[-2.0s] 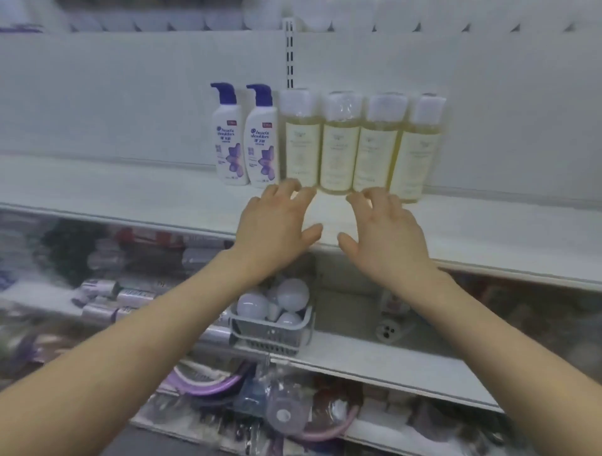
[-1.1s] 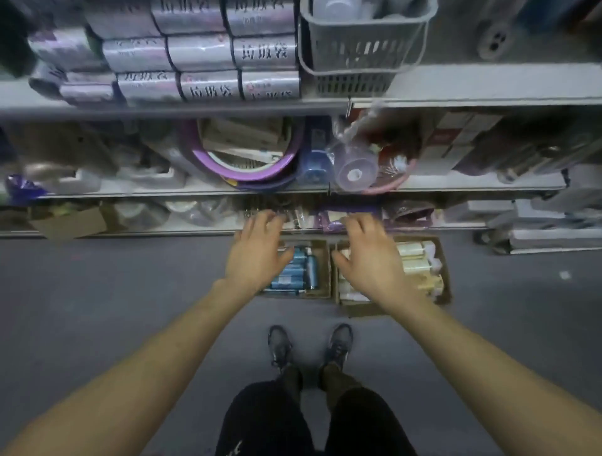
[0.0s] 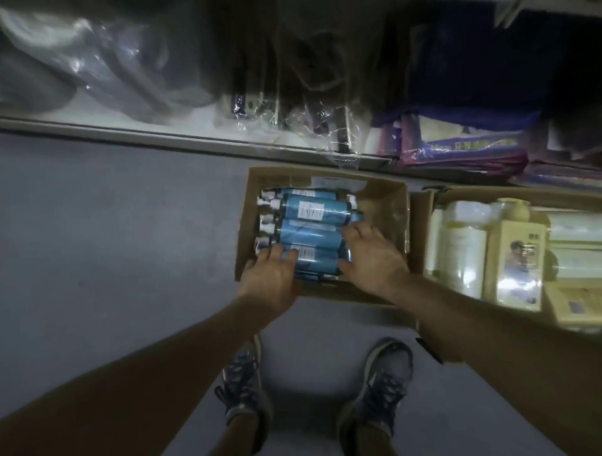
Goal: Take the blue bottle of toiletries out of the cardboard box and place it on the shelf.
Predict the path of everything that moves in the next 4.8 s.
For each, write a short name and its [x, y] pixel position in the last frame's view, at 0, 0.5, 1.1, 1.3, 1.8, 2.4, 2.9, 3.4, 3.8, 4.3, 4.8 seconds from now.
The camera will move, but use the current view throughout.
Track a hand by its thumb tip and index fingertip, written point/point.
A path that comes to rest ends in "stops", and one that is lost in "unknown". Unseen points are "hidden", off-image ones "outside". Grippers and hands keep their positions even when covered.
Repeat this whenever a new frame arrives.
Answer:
blue pump bottle: [311, 210] [301, 207] [309, 211] [314, 218] [338, 242] [351, 239] [353, 243] [352, 244] [363, 243] [394, 224] hidden
blue pump bottle: [308, 235] [308, 235] [308, 235] [308, 235] [305, 233] [314, 232] [314, 228] [319, 231] [322, 221] [269, 197] hidden
left hand: [300, 280]/[293, 251] [288, 267]/[287, 241] [286, 267]/[287, 243] [288, 266]/[287, 242] [288, 242]/[288, 215] [295, 238]/[302, 208] [301, 229]/[302, 205] [317, 216]/[282, 210] [322, 226]/[302, 197] [275, 210]/[270, 153] unknown
right hand: [337, 259]/[341, 226] [309, 220]/[315, 190] [325, 225]/[326, 196] [325, 233]/[331, 204] [336, 255]/[354, 234] [348, 251]/[365, 233] [348, 253]/[364, 237] [348, 254]/[364, 239] [356, 256]/[374, 238] [368, 262]/[402, 204] unknown

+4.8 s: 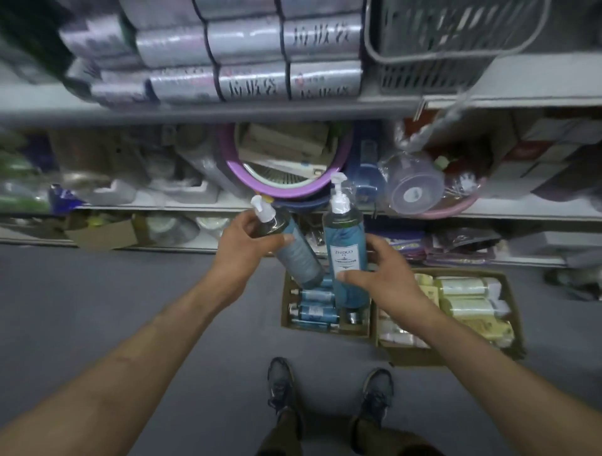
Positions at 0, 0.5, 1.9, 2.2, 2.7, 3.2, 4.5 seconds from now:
blue pump bottle: [346, 254] [428, 118] hidden hidden hidden hidden hidden
blue pump bottle: [293, 247] [324, 112] hidden hidden hidden hidden hidden
left hand: [289, 241]/[273, 218] [338, 61]/[308, 7] unknown
right hand: [339, 277]/[351, 239] [404, 185]/[431, 89] unknown

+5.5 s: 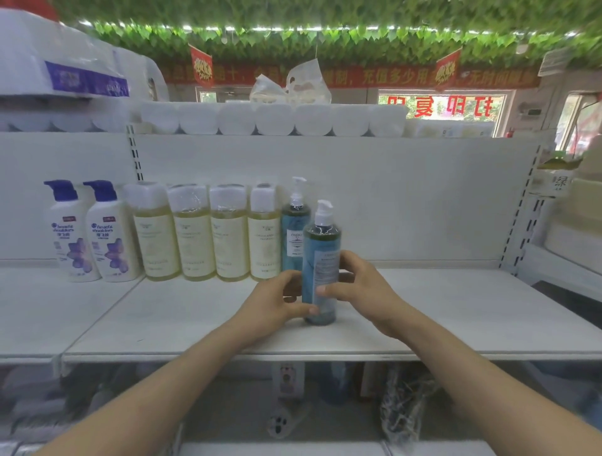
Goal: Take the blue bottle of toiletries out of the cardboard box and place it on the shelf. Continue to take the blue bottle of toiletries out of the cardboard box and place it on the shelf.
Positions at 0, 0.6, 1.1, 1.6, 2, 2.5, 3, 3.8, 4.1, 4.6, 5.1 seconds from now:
blue pump bottle: [321, 269] [335, 262] [337, 259] [338, 246] [326, 241] [325, 237] [328, 243] [328, 243] [328, 243] hidden hidden
left hand: [318, 308]/[310, 276] [327, 305]/[327, 262] [319, 294]/[321, 260] [278, 224]/[270, 174] [301, 229]/[302, 175] [301, 226]/[300, 173] [281, 237]/[272, 198] [49, 429]/[55, 377] outside outside outside
right hand: [318, 289]/[321, 260] [330, 285]/[340, 258] [326, 289]/[340, 263] [332, 274]/[341, 252] [319, 266]/[331, 246] [319, 265]/[330, 244] [314, 267]/[327, 246] [82, 448]/[114, 402] outside outside outside

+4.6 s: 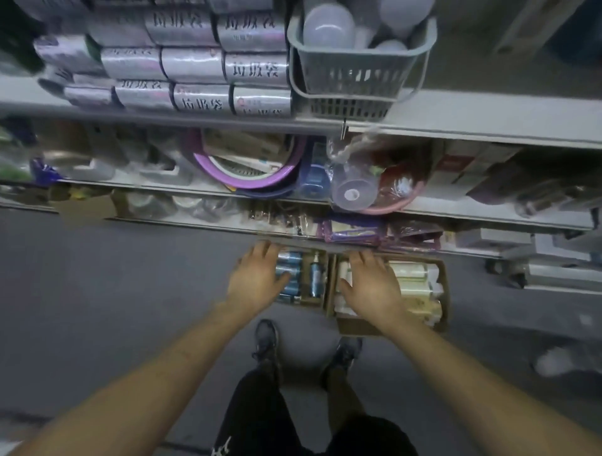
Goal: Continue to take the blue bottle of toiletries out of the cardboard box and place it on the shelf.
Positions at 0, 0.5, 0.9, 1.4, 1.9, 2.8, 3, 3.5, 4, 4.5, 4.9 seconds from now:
blue pump bottle: [316, 277] [316, 277] [316, 277] [313, 272] [309, 275] [304, 281] [304, 280] [295, 281] [300, 270] [364, 230] outside
blue pump bottle: [290, 288] [290, 288] [290, 288] [282, 286] [281, 285] [284, 276] [288, 277] [279, 277] [275, 269] [312, 216] outside
left hand: [287, 273]/[279, 249] [266, 296]/[264, 276] [268, 300]/[270, 284] [273, 293]/[277, 277] [269, 289]/[274, 276] [292, 280]/[280, 276] [295, 281]/[286, 278] [283, 283]/[282, 281] [278, 278]/[283, 267] [316, 243]/[316, 200] [479, 18]/outside
right hand: [338, 278]/[348, 256] [303, 302]/[311, 286] [299, 296]/[309, 285] [303, 282]/[319, 274] [302, 284]/[315, 284] [300, 285]/[313, 286] [300, 285]/[310, 287] [287, 291]/[293, 288] [288, 287]/[305, 271] [352, 245]/[368, 214] [564, 24]/outside

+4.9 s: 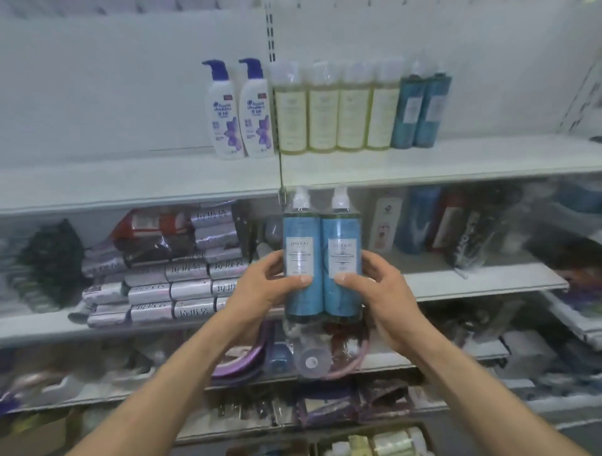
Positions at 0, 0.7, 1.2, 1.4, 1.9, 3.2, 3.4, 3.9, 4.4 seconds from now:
blue pump bottle: [341, 261] [424, 139] [500, 113] [496, 114] [473, 110] [461, 97] stops
blue pump bottle: [303, 260] [381, 139] [444, 116] [441, 117] [447, 109] [470, 102] [496, 101] [492, 110] [475, 105]
left hand: [311, 279]/[301, 254] [394, 147]/[378, 129] [459, 127]/[437, 111] [454, 128]/[434, 111] [459, 122]/[439, 105] [479, 114]/[464, 97] [503, 109]/[484, 91] [467, 143]/[451, 129] [473, 140]/[458, 134]
right hand: [337, 276]/[345, 251] [416, 148]/[423, 131] [489, 121]/[503, 105] [486, 122]/[500, 108] [468, 134]/[472, 116] [479, 133]/[466, 107] [489, 125]/[495, 105] [487, 139]/[492, 116] [475, 135]/[476, 119]

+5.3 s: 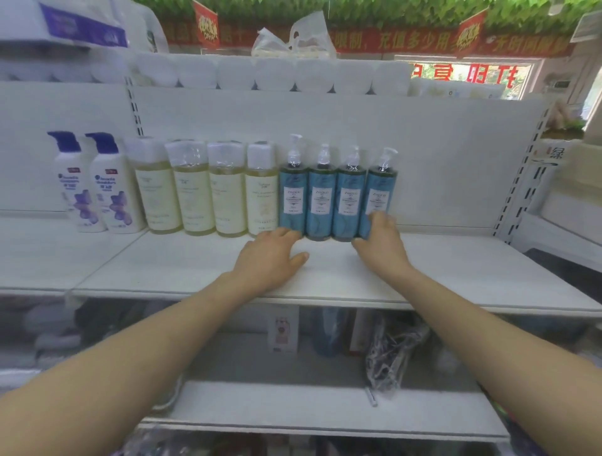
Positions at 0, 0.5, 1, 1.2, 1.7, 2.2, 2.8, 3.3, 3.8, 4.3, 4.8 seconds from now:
left hand: [306, 252]/[299, 232] [171, 327]/[173, 279] outside outside outside outside outside outside outside outside outside
right hand: [359, 241]/[368, 224] [188, 341]/[213, 299] outside outside outside outside outside outside outside outside outside

